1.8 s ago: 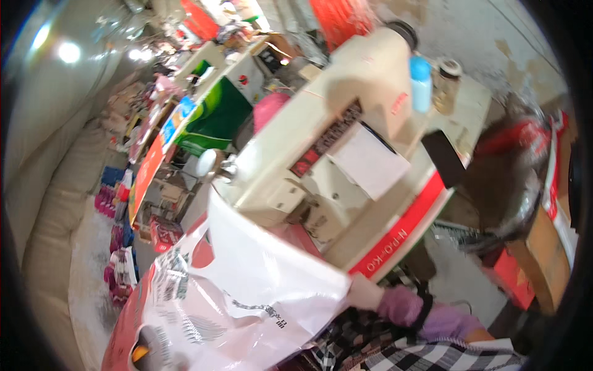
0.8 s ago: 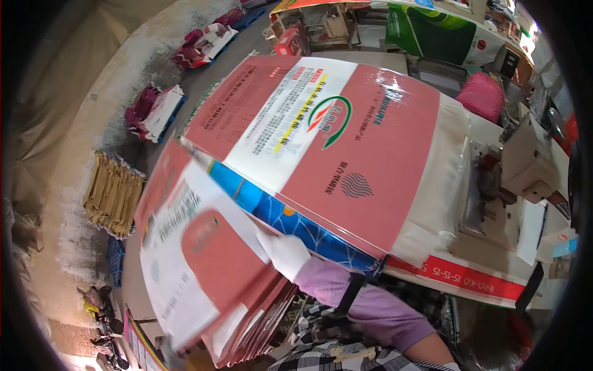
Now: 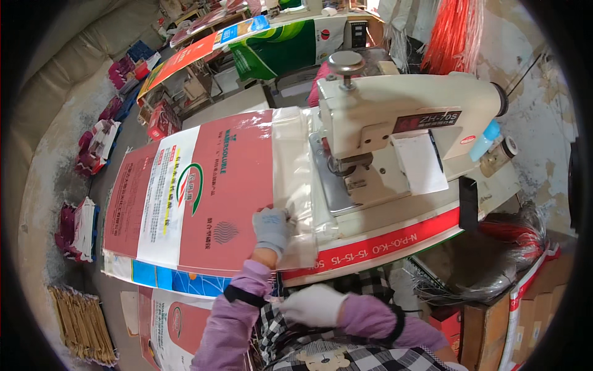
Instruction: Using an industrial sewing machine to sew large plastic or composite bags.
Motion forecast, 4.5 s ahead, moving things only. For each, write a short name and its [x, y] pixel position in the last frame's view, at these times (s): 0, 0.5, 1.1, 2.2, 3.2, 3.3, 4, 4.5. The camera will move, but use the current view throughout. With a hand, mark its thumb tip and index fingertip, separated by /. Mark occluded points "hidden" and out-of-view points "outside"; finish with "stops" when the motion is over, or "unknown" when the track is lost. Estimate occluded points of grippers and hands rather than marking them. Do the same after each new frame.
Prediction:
pink and white printed plastic bag: [199, 193] [203, 189] [205, 190] [205, 232] [211, 228] [256, 227] [255, 206] [233, 203]
left hand: [299, 222]/[290, 215] [280, 215]/[282, 213] [239, 218]/[243, 214] [206, 339]/[205, 330] [175, 158]/[176, 150] [289, 148]/[298, 144] [319, 207]/[323, 193] [318, 281]/[310, 292]
right hand: [293, 310]/[296, 307] [289, 219]/[290, 218] [305, 225]/[316, 219] [300, 194]/[306, 187] [310, 278]/[322, 257] [374, 279]/[377, 266] [365, 277]/[363, 263] [310, 242]/[312, 235]

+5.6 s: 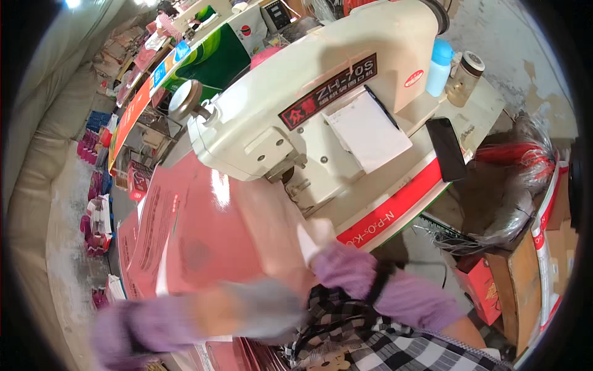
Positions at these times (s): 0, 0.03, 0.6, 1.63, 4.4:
pink and white printed plastic bag: [213, 246] [208, 253] [207, 248] [203, 251] [197, 367]
left hand: [285, 327]/[277, 324] [304, 339]/[299, 332] [293, 307]/[293, 302] [182, 337]/[173, 321] outside
right hand: [307, 244]/[305, 220] [302, 241]/[300, 217] [311, 270]/[307, 238] [302, 282]/[303, 277] [261, 309]/[252, 303]

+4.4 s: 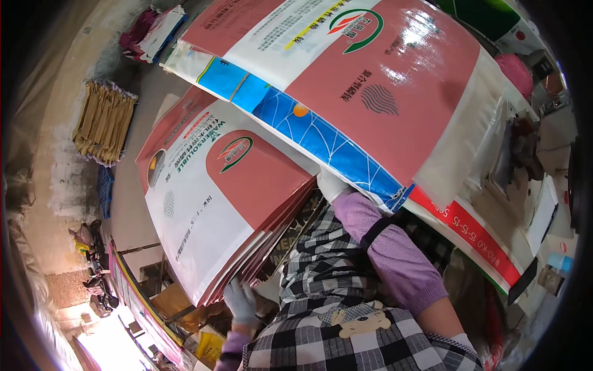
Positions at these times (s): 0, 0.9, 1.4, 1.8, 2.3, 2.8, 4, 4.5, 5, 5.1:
pink and white printed plastic bag: [357, 65] [357, 65] [357, 65] [369, 29] [374, 31] [370, 31] [371, 29] [358, 30] [343, 66] [352, 69]
left hand: [247, 287]/[241, 277] [412, 187]/[409, 160] [421, 148]/[419, 145] [417, 144]/[423, 137] [424, 143]/[427, 136] [405, 106]/[409, 108] [394, 88]/[401, 93] [395, 135]/[385, 133] [235, 217]/[247, 194] [249, 218]/[257, 200]
right hand: [312, 169]/[312, 154] [318, 234]/[323, 221] [453, 154]/[452, 153] [428, 150]/[423, 161] [433, 147]/[431, 149] [440, 159]/[433, 173] [449, 169]/[457, 171] [390, 164]/[392, 147] [481, 125]/[494, 125] [492, 142]/[512, 142]

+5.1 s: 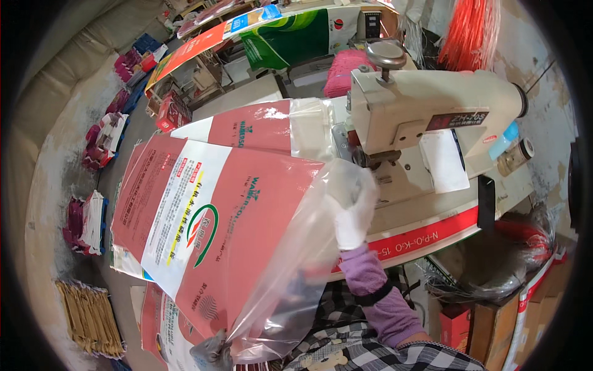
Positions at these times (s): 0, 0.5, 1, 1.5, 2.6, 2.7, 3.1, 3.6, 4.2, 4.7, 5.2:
pink and white printed plastic bag: [218, 232] [212, 238] [242, 225] [321, 228] [291, 217] [303, 228] [315, 222] [367, 205] [345, 204] [333, 188] [270, 191]
left hand: [225, 343]/[222, 332] [216, 348]/[209, 333] [214, 141]/[221, 131] [339, 162]/[340, 156] [335, 301]/[337, 301] [351, 308]/[355, 295] [359, 323]/[356, 318] [384, 313]/[391, 294] [342, 296]/[333, 289] [289, 169]/[318, 114] [77, 155]/[68, 147]
right hand: [337, 189]/[352, 171] [323, 190]/[324, 182] [331, 281]/[330, 266] [399, 293]/[394, 281] [342, 257]/[330, 247] [349, 254]/[348, 230] [355, 276]/[360, 269] [356, 249]/[343, 250] [343, 271]/[368, 235] [350, 211]/[356, 184] [343, 289]/[340, 275]

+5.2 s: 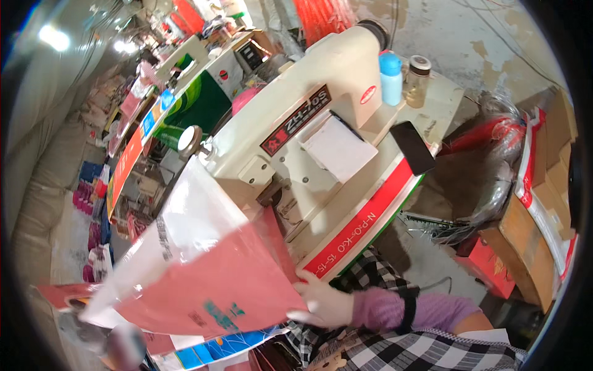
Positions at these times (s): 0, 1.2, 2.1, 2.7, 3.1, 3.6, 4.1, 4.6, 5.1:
pink and white printed plastic bag: [190, 274] [174, 292] outside stops
pink and white printed plastic bag: [155, 343] [155, 343] [155, 343] [155, 343] [157, 279] [160, 277] [160, 289] [161, 300] [174, 298]
left hand: [82, 304]/[73, 301] [193, 358]/[191, 354] outside [256, 267]/[257, 269] [265, 267]/[260, 267] [230, 272]/[232, 271] [251, 297]/[235, 285] [248, 293]/[231, 283] [240, 320]/[241, 324]
right hand: [288, 313]/[285, 302] [244, 328]/[242, 323] [273, 342]/[273, 336] [277, 279]/[277, 279] [264, 247]/[260, 244] [254, 265]/[262, 263] [240, 303]/[244, 300] [235, 307]/[238, 305] [255, 341]/[246, 340]

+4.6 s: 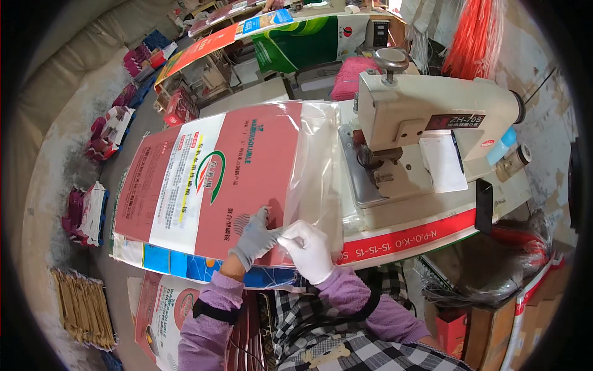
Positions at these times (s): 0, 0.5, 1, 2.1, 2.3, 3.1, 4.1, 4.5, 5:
pink and white printed plastic bag: [215, 181] [219, 190] [220, 217] [294, 220] [291, 228] [252, 185] [251, 192] [258, 184] [266, 168]
left hand: [286, 230]/[272, 210] [266, 253]/[259, 257] [216, 322]/[211, 314] [338, 156]/[345, 156] [338, 166]/[344, 165] [313, 299]/[314, 290] [313, 265]/[320, 258] [395, 281]/[355, 264] [341, 250]/[342, 241]
right hand: [279, 238]/[284, 238] [271, 285]/[261, 278] [332, 182]/[344, 163] [400, 302]/[396, 286] [390, 307]/[389, 299] [332, 233]/[330, 218] [349, 246]/[364, 214] [352, 201]/[361, 174] [360, 227]/[369, 198]

